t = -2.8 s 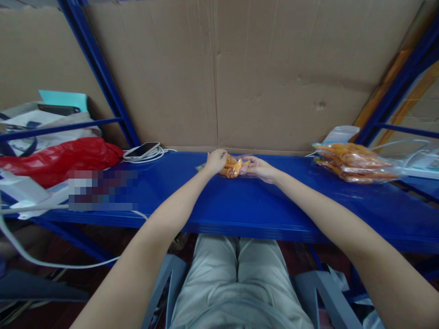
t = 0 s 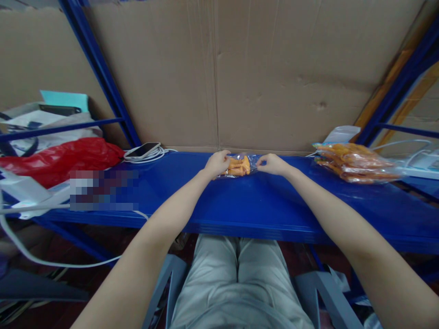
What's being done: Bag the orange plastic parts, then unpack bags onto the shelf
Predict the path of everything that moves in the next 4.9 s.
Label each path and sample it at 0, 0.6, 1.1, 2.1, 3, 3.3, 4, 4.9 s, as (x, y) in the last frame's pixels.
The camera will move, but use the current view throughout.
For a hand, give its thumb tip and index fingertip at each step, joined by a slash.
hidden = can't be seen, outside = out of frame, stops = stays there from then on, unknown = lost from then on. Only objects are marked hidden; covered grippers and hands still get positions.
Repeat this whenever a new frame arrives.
clear bag of orange plastic parts: (235, 167) (242, 171) (246, 174) (243, 172) (247, 177) stops
left hand: (228, 158)/(230, 154) (239, 158)/(243, 155) (248, 165)/(251, 165) (238, 154)/(237, 156) (234, 162)/(231, 160) (234, 158)/(232, 157) (233, 158)/(228, 158) (233, 164)/(229, 161)
right hand: (258, 168)/(257, 170) (267, 161)/(265, 164) (270, 159)/(271, 162) (264, 158)/(266, 159) (260, 159)/(262, 159) (261, 159)/(262, 159) (262, 160)/(263, 158) (265, 163)/(264, 163)

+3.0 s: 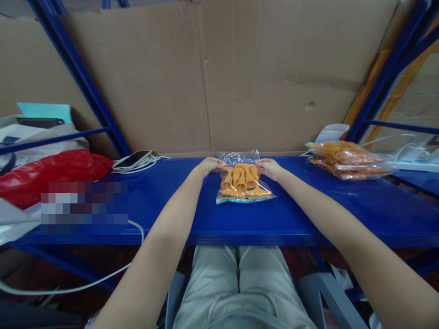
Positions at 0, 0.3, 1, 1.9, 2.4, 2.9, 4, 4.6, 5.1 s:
left hand: (228, 166)/(225, 164) (228, 162)/(225, 162) (227, 162)/(222, 162) (227, 168)/(223, 165) (224, 171)/(224, 168) (224, 169)/(223, 167) (224, 166)/(222, 162) (222, 174)/(221, 167) (227, 176)/(224, 169)
right hand: (254, 162)/(257, 162) (255, 162)/(256, 161) (256, 162)/(257, 160) (259, 165)/(259, 166) (263, 165)/(259, 169) (262, 164)/(261, 167) (256, 165)/(258, 162) (260, 171)/(260, 164) (265, 169)/(259, 165)

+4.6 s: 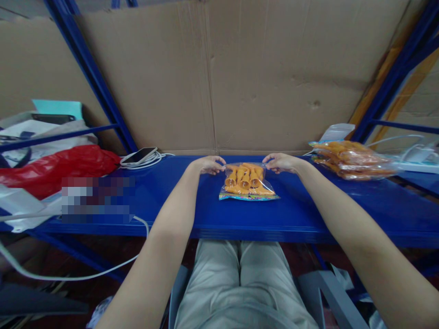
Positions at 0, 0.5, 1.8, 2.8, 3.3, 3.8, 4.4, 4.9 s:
clear bag of orange plastic parts: (246, 180) (249, 179) (252, 175) (253, 176) (248, 171) stops
left hand: (226, 171)/(224, 165) (230, 174)/(227, 167) (235, 167)/(244, 166) (247, 168)/(254, 164) (243, 164)/(248, 162) (239, 162)/(245, 159) (240, 162)/(236, 166) (239, 162)/(234, 167)
right hand: (263, 169)/(263, 162) (268, 168)/(262, 163) (264, 163)/(260, 161) (259, 165)/(247, 167) (254, 164)/(244, 161) (255, 164)/(246, 160) (256, 165)/(250, 163) (258, 165)/(258, 171)

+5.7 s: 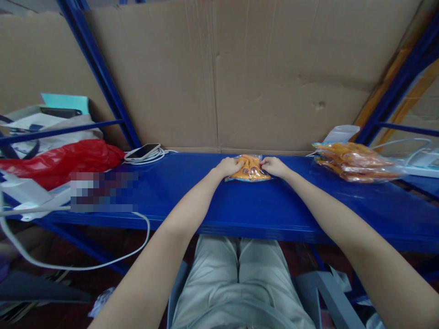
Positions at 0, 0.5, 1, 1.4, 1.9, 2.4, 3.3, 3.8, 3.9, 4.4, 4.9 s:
clear bag of orange plastic parts: (248, 168) (248, 168) (251, 169) (252, 170) (257, 177) (253, 178) (315, 126) (345, 142) (349, 145) (356, 144) (356, 144)
left hand: (243, 162)/(237, 164) (238, 158)/(236, 165) (247, 162)/(249, 161) (249, 167)/(253, 166) (255, 169)/(260, 168) (252, 167)/(254, 164) (231, 155)/(232, 155) (233, 161)/(233, 158) (233, 161)/(233, 158) (233, 164)/(234, 159) (223, 157)/(224, 154)
right hand: (263, 167)/(258, 167) (263, 165)/(259, 164) (257, 162)/(249, 160) (266, 156)/(260, 155) (259, 161)/(268, 171) (257, 164)/(257, 170) (319, 129)/(328, 128) unknown

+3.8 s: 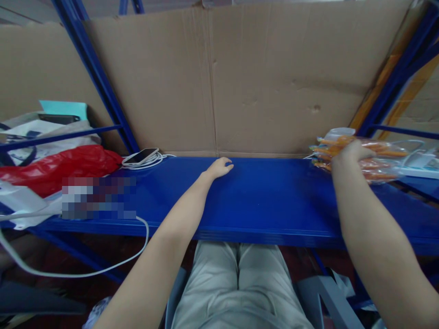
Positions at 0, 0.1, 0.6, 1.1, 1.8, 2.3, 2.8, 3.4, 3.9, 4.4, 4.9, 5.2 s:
clear bag of orange plastic parts: (341, 145) (345, 147) (351, 146) stops
left hand: (231, 165)/(231, 162) (231, 165)/(232, 161) (231, 167)/(232, 163) (221, 161)/(222, 158) (152, 166)/(133, 163) (161, 163)/(147, 157) (201, 163)/(203, 156) (206, 169)/(206, 165) stops

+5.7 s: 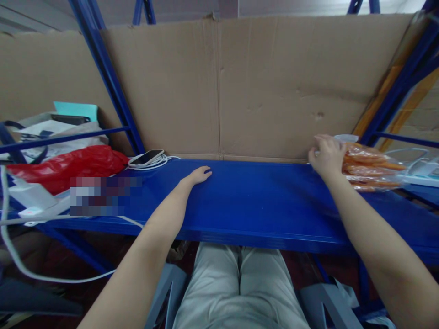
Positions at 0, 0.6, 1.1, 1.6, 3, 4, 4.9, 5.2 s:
clear bag of orange plastic parts: (359, 153) (351, 149) (333, 133) (267, 166) (247, 169) (246, 174) (246, 182) (247, 182)
left hand: (210, 172)/(210, 168) (210, 172)/(210, 168) (211, 172)/(211, 168) (210, 172)/(210, 168) (241, 176)/(244, 168) (238, 170)/(242, 170) (243, 175)/(246, 174) (241, 174)/(240, 176)
right hand: (310, 149)/(310, 139) (346, 157)/(356, 147) (336, 143)/(347, 131) (273, 166)/(273, 160) (260, 171)/(256, 167) unknown

